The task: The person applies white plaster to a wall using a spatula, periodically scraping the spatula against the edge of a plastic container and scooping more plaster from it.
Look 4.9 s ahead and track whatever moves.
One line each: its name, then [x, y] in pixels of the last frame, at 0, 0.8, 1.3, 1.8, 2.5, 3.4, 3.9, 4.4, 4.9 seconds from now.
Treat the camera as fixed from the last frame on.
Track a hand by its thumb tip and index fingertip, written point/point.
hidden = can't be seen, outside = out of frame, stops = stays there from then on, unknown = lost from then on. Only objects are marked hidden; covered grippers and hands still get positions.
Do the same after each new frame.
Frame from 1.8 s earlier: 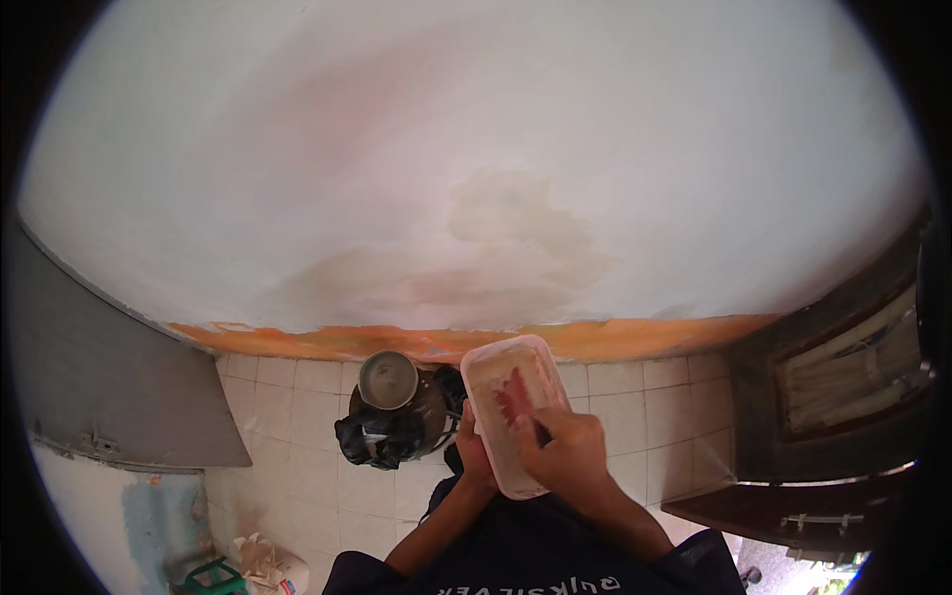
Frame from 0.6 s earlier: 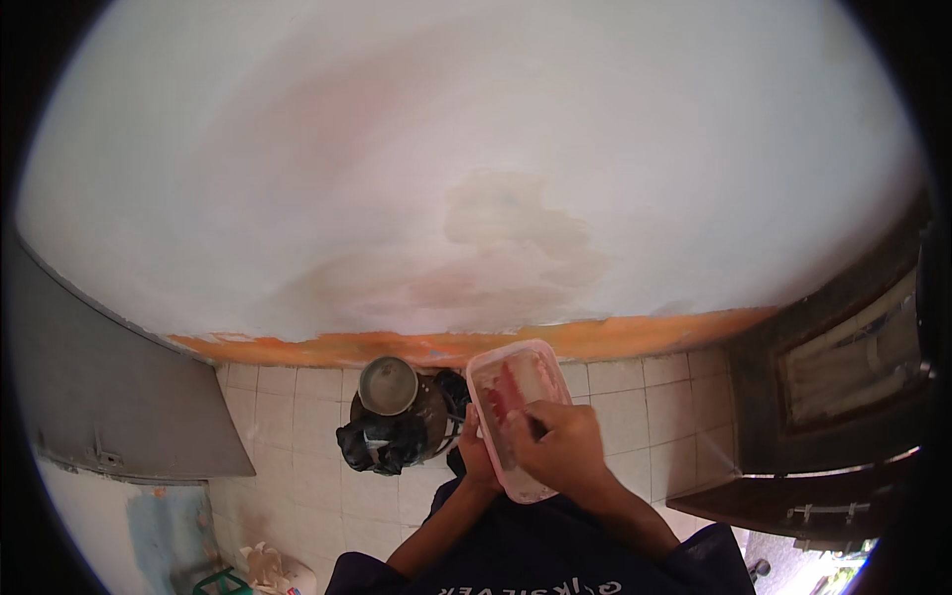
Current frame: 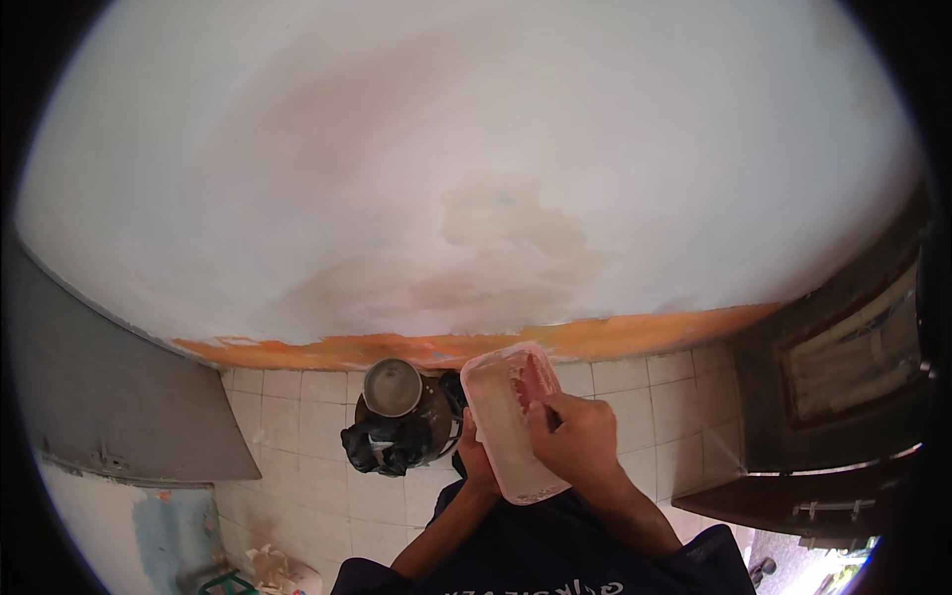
red plastic spatula: [534, 393] [535, 416] [544, 420] [519, 414] [537, 408] [515, 418] [562, 400] [518, 434] [550, 418]
right hand: [536, 405]/[548, 416] [536, 436]/[549, 445] [549, 437]/[560, 444] [527, 433]/[538, 438] [541, 428]/[551, 435] [524, 437]/[531, 439] [566, 420]/[577, 431] [522, 458]/[531, 459] [550, 439]/[559, 446]

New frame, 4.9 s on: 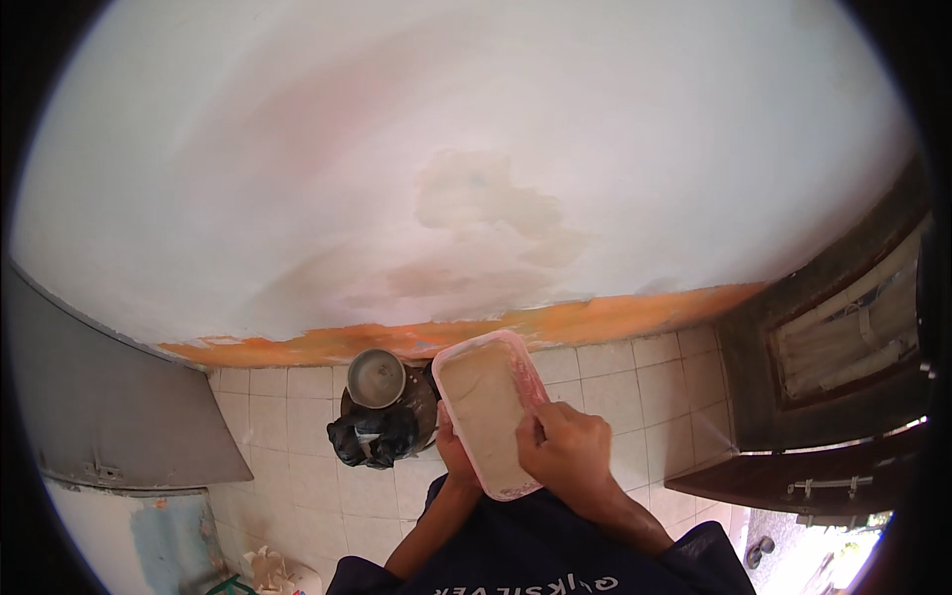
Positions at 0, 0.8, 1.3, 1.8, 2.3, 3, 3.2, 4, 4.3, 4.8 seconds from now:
red plastic spatula: [530, 397] [492, 429] [538, 386] [482, 421] [487, 419] [523, 426] [498, 423] [515, 426] stops
right hand: [530, 419]/[540, 426] [506, 444]/[515, 447] [545, 406]/[554, 417] [493, 441]/[510, 450] [495, 436]/[507, 442] [524, 444]/[538, 456] [505, 444]/[517, 454] [525, 449]/[538, 454] stops

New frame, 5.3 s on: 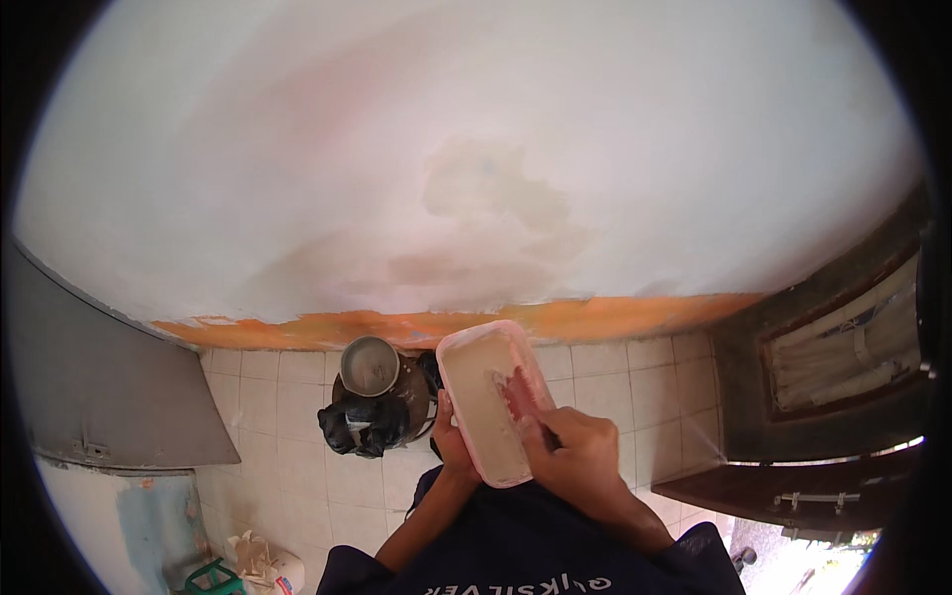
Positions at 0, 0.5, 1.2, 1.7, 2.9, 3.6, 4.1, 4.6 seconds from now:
pink plastic container: [497, 402] [500, 399] [499, 402] [506, 406] [502, 418] stops
red plastic spatula: [522, 400] [520, 397] [531, 385] [522, 391] [519, 414] [491, 412] [503, 440] [542, 405]
left hand: [442, 391]/[478, 369] [442, 390]/[479, 369] [440, 393]/[478, 372] [448, 394]/[488, 376] [439, 408]/[478, 387] [437, 414]/[475, 391] [433, 415]/[472, 396] [438, 412]/[481, 387]
right hand: [529, 423]/[543, 430] [528, 419]/[537, 424] [538, 406]/[547, 415] [520, 416]/[530, 427] [524, 438]/[532, 443] [493, 431]/[504, 437] [514, 464]/[521, 465] [546, 427]/[557, 444]

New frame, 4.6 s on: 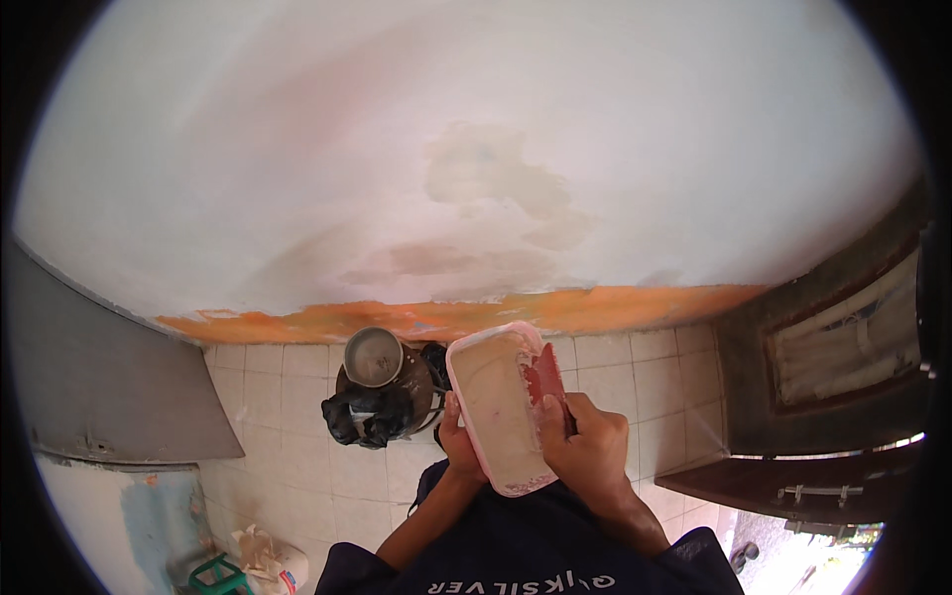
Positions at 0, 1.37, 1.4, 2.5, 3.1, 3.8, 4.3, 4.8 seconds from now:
red plastic spatula: [547, 382] [522, 391] [527, 387] [521, 387] [535, 378] [525, 402] [497, 410] [537, 375]
right hand: [551, 404]/[562, 421] [528, 412]/[541, 424] [533, 409]/[547, 420] [518, 411]/[533, 423] [537, 403]/[553, 419] [530, 425]/[540, 430] [501, 435]/[512, 438] [538, 398]/[546, 407]

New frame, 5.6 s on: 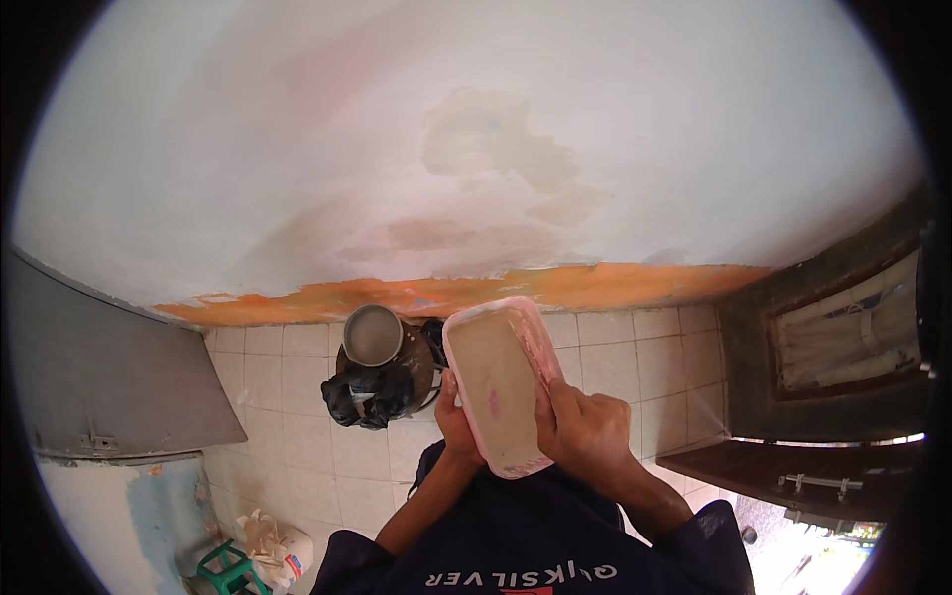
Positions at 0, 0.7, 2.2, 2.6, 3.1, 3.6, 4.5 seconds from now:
pink plastic container: [504, 385] [512, 390] [509, 397] stops
red plastic spatula: [535, 367] [516, 406] [504, 419] [551, 407] [545, 414] [539, 412] [504, 408]
left hand: [442, 371]/[482, 347] [445, 380]/[481, 358] [441, 387]/[479, 363] [448, 387]/[495, 364] [450, 386]/[496, 368] [445, 387]/[489, 367] [445, 388]/[482, 366]
right hand: [544, 396]/[555, 400] [520, 436]/[529, 438] [509, 448]/[524, 447] [550, 435]/[567, 437] [551, 440]/[565, 446] [549, 439]/[560, 439] [510, 433]/[524, 438]

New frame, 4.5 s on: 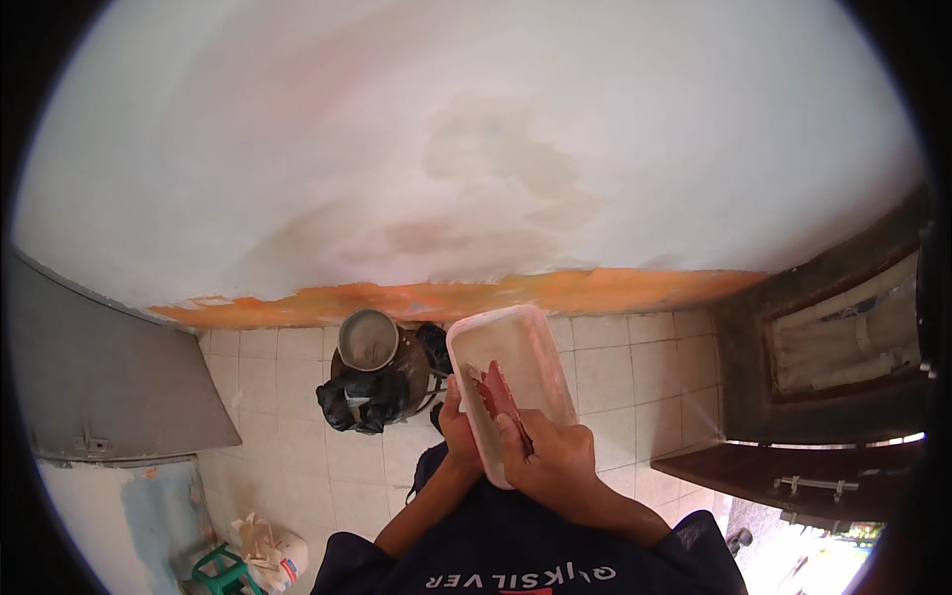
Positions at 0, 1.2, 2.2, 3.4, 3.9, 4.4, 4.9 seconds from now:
red plastic spatula: [500, 399] [532, 376] [519, 372] [542, 345] [515, 361] [561, 348] [548, 364]
left hand: [440, 381]/[477, 359] [448, 367]/[490, 347] [446, 367]/[485, 348] [447, 364]/[486, 342] [438, 366]/[480, 344] [449, 361]/[488, 338] [455, 360]/[495, 337]
right hand: [506, 423]/[520, 429] [540, 403]/[553, 411] [528, 401]/[540, 409] [546, 369]/[560, 385] [523, 387]/[531, 395] [565, 371]/[576, 385] [557, 395]/[567, 402]

